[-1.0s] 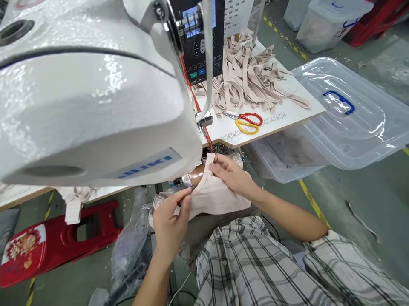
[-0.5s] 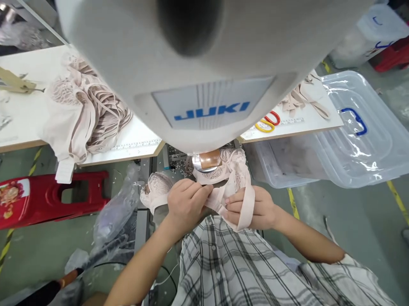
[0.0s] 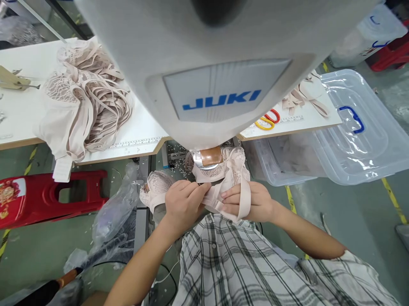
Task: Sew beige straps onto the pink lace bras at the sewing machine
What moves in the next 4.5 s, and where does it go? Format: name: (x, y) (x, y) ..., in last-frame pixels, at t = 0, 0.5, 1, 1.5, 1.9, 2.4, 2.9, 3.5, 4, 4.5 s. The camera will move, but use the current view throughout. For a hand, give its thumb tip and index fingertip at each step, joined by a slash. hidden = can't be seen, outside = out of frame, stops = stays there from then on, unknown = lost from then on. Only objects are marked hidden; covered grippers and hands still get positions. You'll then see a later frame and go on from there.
pink lace bra with beige straps: (229, 190) (219, 189) (219, 189) (222, 185) (223, 183) (235, 205) (233, 209) (220, 208) (223, 202) (234, 194)
left hand: (206, 188)/(208, 187) (190, 195)/(196, 191) (189, 191)/(192, 189) (187, 189)/(191, 188) (180, 184)/(184, 185) (241, 188)/(231, 197) (225, 186)/(219, 198) (214, 186)/(207, 199) (213, 185)/(209, 199) (215, 190)/(219, 185)
right hand: (229, 211)/(224, 210) (237, 171)/(237, 168) (238, 172)/(241, 174) (253, 166)/(251, 172) (257, 165)/(256, 172) (239, 160)/(243, 169) (280, 93)/(268, 107) (227, 178)/(228, 187) (240, 171)/(235, 176) (225, 172)/(220, 178)

